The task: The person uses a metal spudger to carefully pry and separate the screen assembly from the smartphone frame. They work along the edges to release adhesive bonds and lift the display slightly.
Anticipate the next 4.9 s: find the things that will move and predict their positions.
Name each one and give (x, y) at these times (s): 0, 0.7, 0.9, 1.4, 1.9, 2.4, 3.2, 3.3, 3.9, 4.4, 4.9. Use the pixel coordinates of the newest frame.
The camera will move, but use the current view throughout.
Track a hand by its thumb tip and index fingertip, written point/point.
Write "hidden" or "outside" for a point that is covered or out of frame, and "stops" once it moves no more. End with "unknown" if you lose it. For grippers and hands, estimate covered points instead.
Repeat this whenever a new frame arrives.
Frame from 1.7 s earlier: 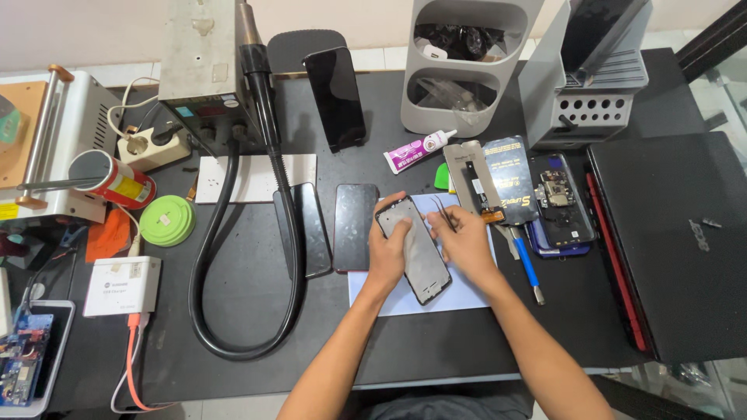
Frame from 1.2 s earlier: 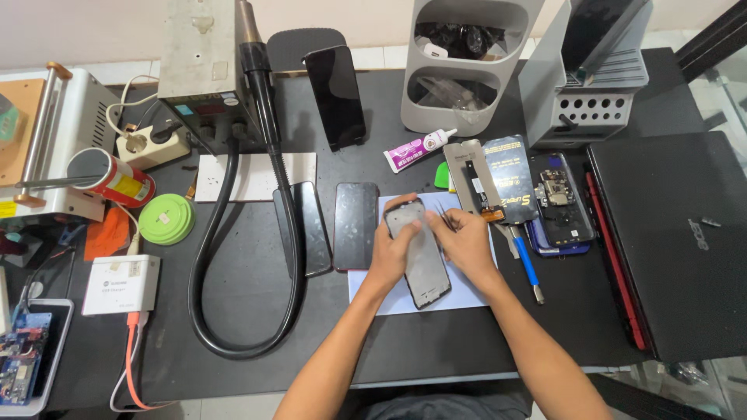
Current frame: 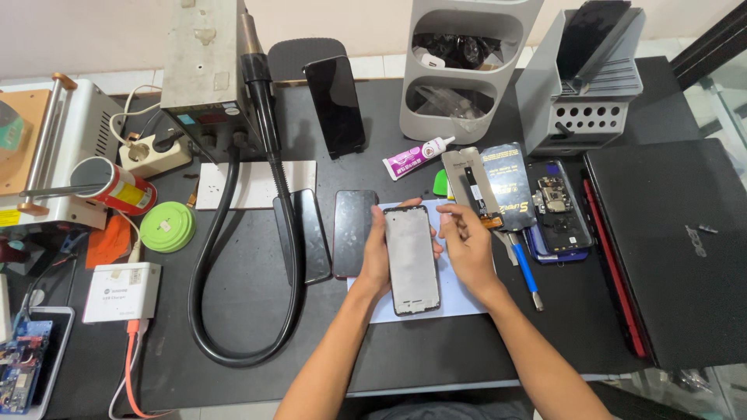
metal tweezers-like prying tool: (458, 224) (441, 229) (440, 230) (439, 230) (435, 232) stops
right hand: (442, 215)/(437, 208) (427, 223)/(429, 213) (426, 223)/(429, 213) (425, 223)/(433, 212) (422, 223)/(428, 219) stops

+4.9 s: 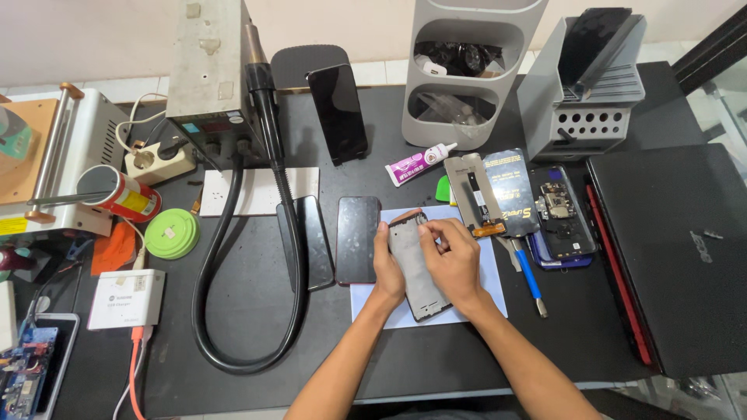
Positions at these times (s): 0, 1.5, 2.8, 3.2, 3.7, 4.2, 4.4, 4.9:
smartphone frame with grey inner plate: (419, 270) (422, 268) (420, 272) (418, 269) (410, 279) (417, 273) (429, 256) (402, 245)
metal tweezers-like prying tool: (437, 238) (474, 220) (464, 222) (459, 227) (462, 236) (470, 233) (490, 221) (465, 227)
left hand: (381, 223)/(419, 213) (385, 221)/(425, 211) (392, 217)/(432, 214) (389, 214)/(430, 210) (393, 216)/(439, 226) (401, 220)/(440, 224) (428, 248)/(421, 204) (428, 261)/(413, 219)
right hand: (423, 230)/(426, 226) (459, 207)/(460, 209) (449, 211)/(446, 214) (433, 224)/(439, 220) (434, 232)/(441, 219) (447, 221)/(449, 220) (467, 203)/(464, 204) (443, 218)/(443, 220)

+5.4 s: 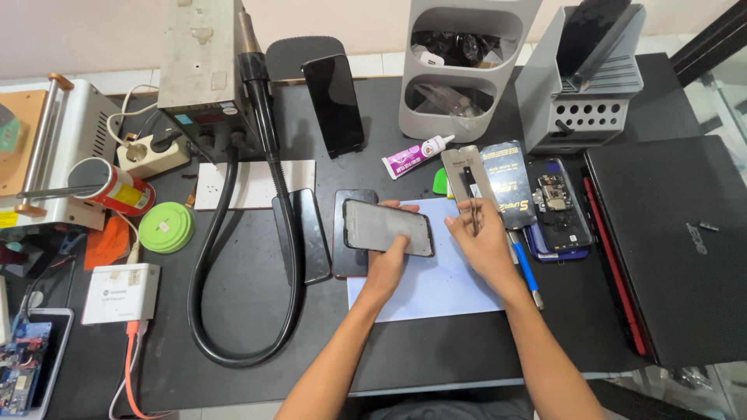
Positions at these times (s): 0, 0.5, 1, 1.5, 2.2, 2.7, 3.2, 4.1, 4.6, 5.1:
metal tweezers-like prying tool: (474, 216) (447, 238) (446, 242) (441, 244) (463, 232) (455, 239) (471, 219) (460, 246) (459, 247) (455, 250)
left hand: (404, 236)/(397, 203) (410, 234)/(400, 203) (412, 235)/(401, 203) (413, 236)/(404, 207) (405, 236)/(398, 208) (379, 227)/(399, 207) (395, 234)/(394, 209) (402, 233)/(395, 207) stops
right hand: (446, 217)/(456, 205) (441, 240)/(445, 227) (440, 242)/(441, 229) (434, 244)/(432, 232) (452, 229)/(459, 212) (436, 234)/(434, 245) (461, 227)/(456, 207) (456, 237)/(448, 222) (443, 237)/(445, 234) (438, 240)/(443, 237)

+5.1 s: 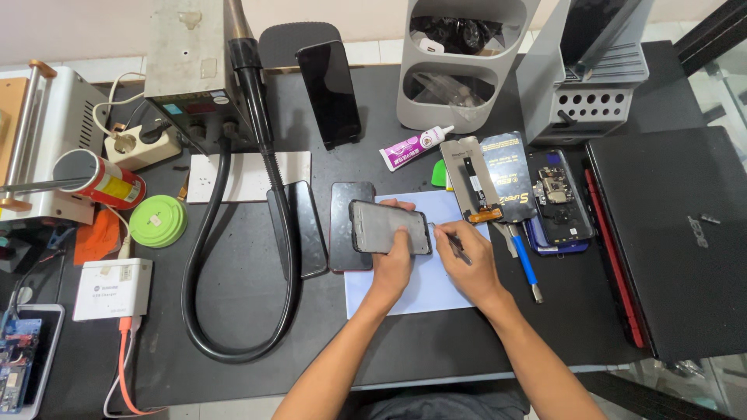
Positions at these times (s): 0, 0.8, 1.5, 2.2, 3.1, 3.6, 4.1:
metal tweezers-like prying tool: (453, 243) (450, 245) (468, 229) (474, 248) (462, 266) stops
right hand: (437, 233)/(441, 229) (437, 235)/(439, 233) (448, 216)/(450, 210) (459, 239)/(457, 225) (452, 259)/(451, 249) (447, 260)/(445, 248) (451, 262)/(449, 253)

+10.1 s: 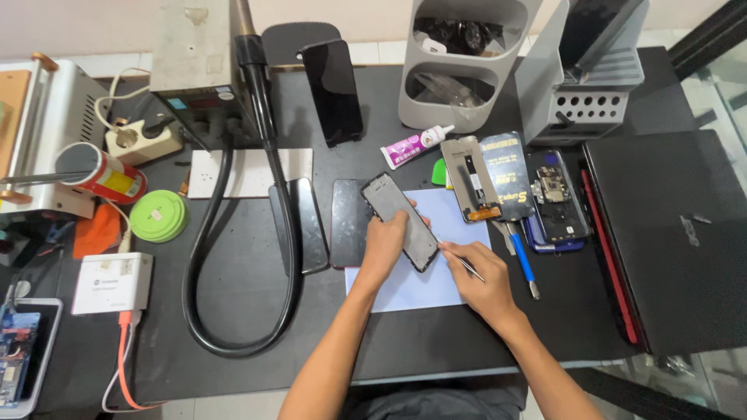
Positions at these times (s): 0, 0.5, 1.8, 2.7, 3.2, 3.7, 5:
metal tweezers-like prying tool: (465, 262) (459, 263) (460, 242) (467, 241) stops
right hand: (447, 254)/(446, 245) (442, 253)/(440, 243) (429, 240)/(435, 240) (434, 242)/(440, 235) (436, 244)/(440, 236) (436, 243)/(438, 234) (452, 226)/(450, 228)

